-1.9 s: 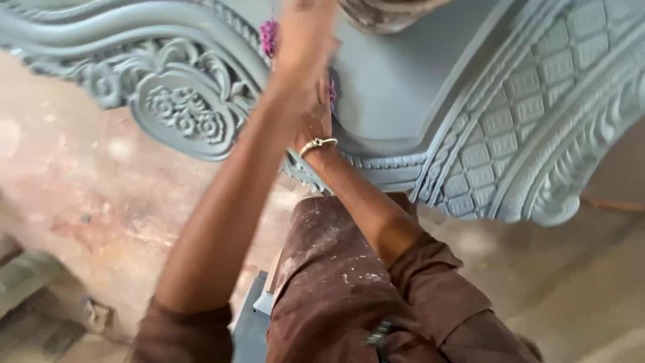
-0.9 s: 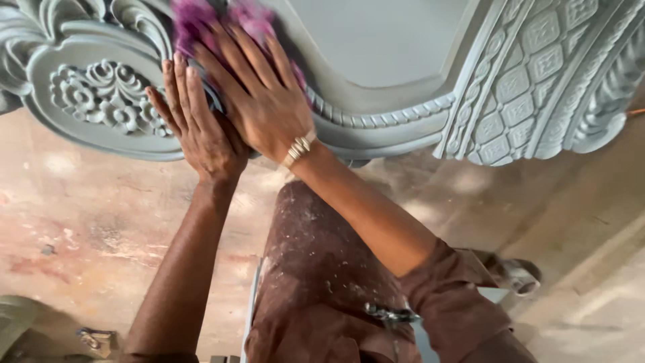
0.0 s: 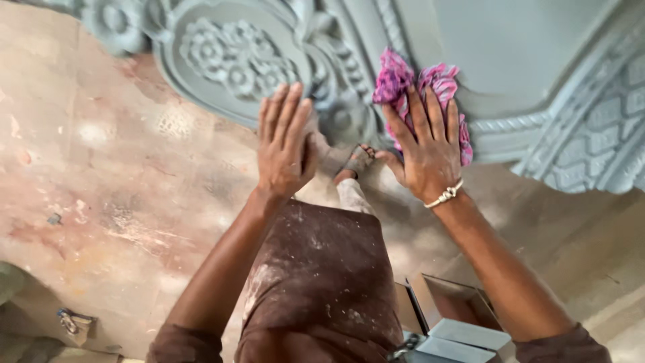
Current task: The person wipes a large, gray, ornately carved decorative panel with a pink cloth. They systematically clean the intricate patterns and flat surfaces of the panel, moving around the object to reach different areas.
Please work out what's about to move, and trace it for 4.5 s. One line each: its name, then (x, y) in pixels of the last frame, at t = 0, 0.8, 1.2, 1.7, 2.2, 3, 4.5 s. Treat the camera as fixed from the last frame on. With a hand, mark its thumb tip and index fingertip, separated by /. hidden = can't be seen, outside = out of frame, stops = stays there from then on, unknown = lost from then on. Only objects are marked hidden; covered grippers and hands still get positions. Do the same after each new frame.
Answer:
pink patterned cloth: (421, 99) outside outside outside outside outside outside
left hand: (306, 129)/(303, 96) outside outside outside outside (32, 34)/(58, 40) outside

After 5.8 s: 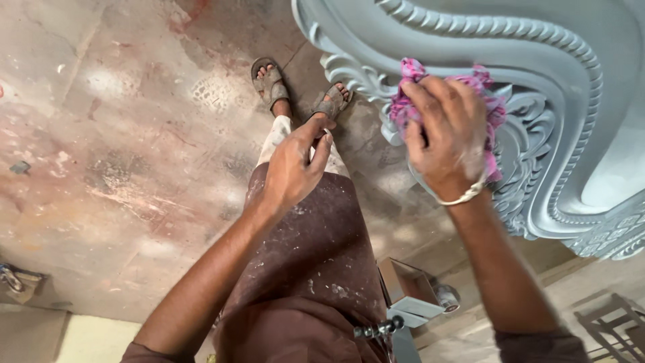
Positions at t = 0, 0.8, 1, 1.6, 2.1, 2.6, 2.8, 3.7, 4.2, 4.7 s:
pink patterned cloth: (448, 106) (474, 109) (480, 111) (497, 114) (493, 142) (533, 100) (579, 129) (553, 138) (564, 138) (554, 147)
left hand: (327, 134)/(328, 122) (394, 105)/(388, 72) (377, 106)/(385, 79) (329, 153)/(313, 159) (359, 165)/(369, 154) (372, 182)/(377, 175) (372, 174)/(381, 169) (420, 169)/(440, 148) (394, 195)/(398, 187) (400, 188)/(400, 182)
right hand: (416, 116)/(410, 88) (440, 135)/(464, 94) (437, 115)/(441, 85) (491, 97)/(514, 72) (462, 169)/(452, 150) (498, 131)/(491, 104) (534, 146)/(566, 114) (482, 103)/(493, 92) (491, 150)/(491, 129) (479, 140)/(501, 114)

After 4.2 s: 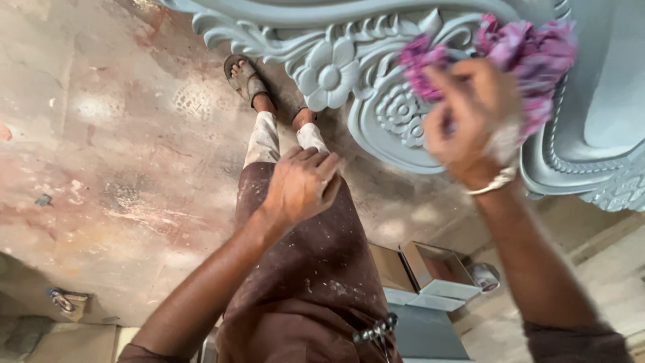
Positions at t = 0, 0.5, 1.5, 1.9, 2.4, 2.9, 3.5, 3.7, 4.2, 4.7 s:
pink patterned cloth: (504, 66) (496, 81) (490, 66) (461, 79) (465, 196) (351, 112) (468, 157) (457, 156) stops
left hand: (335, 173)/(336, 163) (343, 163)/(342, 158) (358, 171)/(358, 160) (403, 185)/(391, 168) (382, 191)/(385, 148) (337, 194)/(333, 156) (368, 199)/(385, 177) (379, 174)/(406, 152) (377, 117)/(390, 89) (363, 113)/(367, 96)
right hand: (426, 100)/(416, 73) (411, 91)/(423, 54) (460, 100)/(445, 92) (416, 100)/(409, 84) (482, 191)/(489, 169) (354, 130)/(353, 109) (435, 146)/(450, 125) (444, 160)/(457, 146) (434, 166)/(444, 140) (447, 138)/(447, 125)

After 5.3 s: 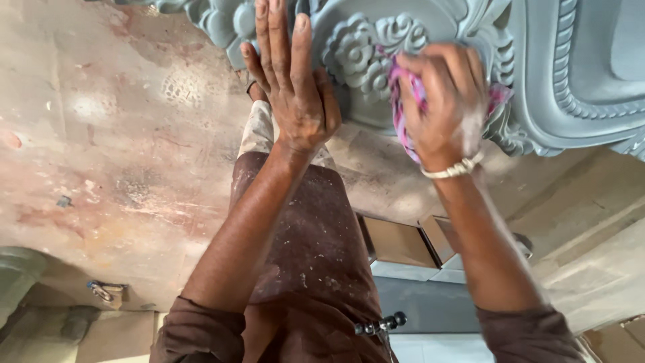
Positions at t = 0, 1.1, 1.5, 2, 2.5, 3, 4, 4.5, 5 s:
pink patterned cloth: (423, 99) (423, 93) (443, 100) (444, 101) (515, 123) (520, 107) (519, 106) (505, 83) (505, 54)
left hand: (306, 63)/(296, 26) (310, 62)/(298, 26) (314, 61)/(298, 26) (396, 128)/(400, 56) (392, 204)/(406, 193) (435, 107)/(439, 79) (438, 42)/(442, 32) (398, 43)/(388, 5) (405, 35)/outside
right hand: (405, 70)/(412, 65) (392, 62)/(387, 54) (368, 79)/(368, 72) (418, 122)/(433, 88) (472, 108)/(515, 76) (494, 134)/(530, 100) (519, 87)/(520, 58) (483, 90)/(501, 64) (470, 32)/outside

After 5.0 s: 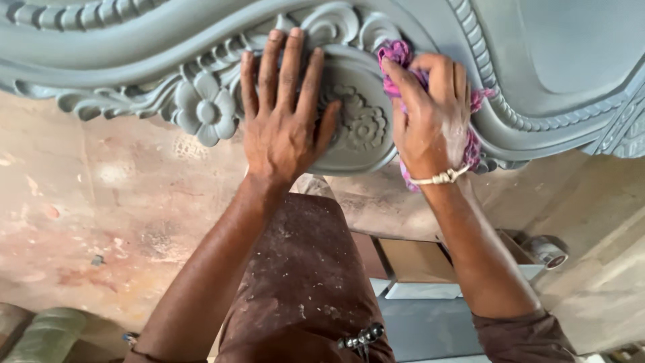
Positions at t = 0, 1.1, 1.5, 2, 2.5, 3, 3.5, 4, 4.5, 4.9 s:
pink patterned cloth: (423, 101) (510, 60) (500, 87) (470, 42) (549, 92) (607, 129) (508, 101) (614, 144) (489, 90) (522, 117)
left hand: (336, 99)/(316, 48) (300, 101)/(296, 63) (307, 99)/(305, 57) (323, 96)/(305, 57) (328, 98)/(308, 61) (328, 98)/(315, 56) (334, 94)/(319, 44) (335, 93)/(319, 48) (332, 91)/(314, 44) (336, 90)/(305, 35)
right hand: (394, 85)/(385, 53) (460, 74)/(458, 28) (477, 65)/(482, 20) outside unknown

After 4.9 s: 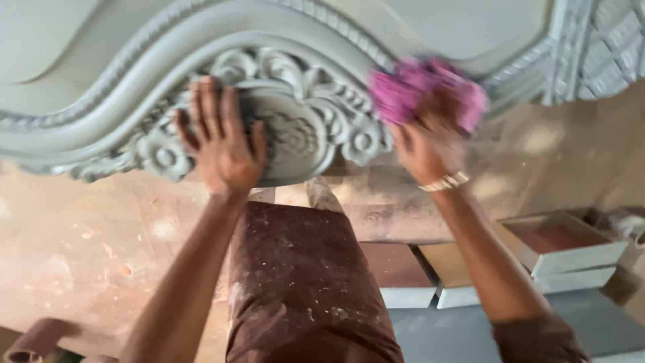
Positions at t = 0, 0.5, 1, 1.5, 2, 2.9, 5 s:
pink patterned cloth: (425, 93) (144, 26) outside outside outside outside hidden
left hand: (256, 116)/(221, 83) (170, 162)/(122, 128) outside outside outside outside outside
right hand: (384, 113)/(386, 100) (159, 100)/(127, 60) outside outside outside outside unknown

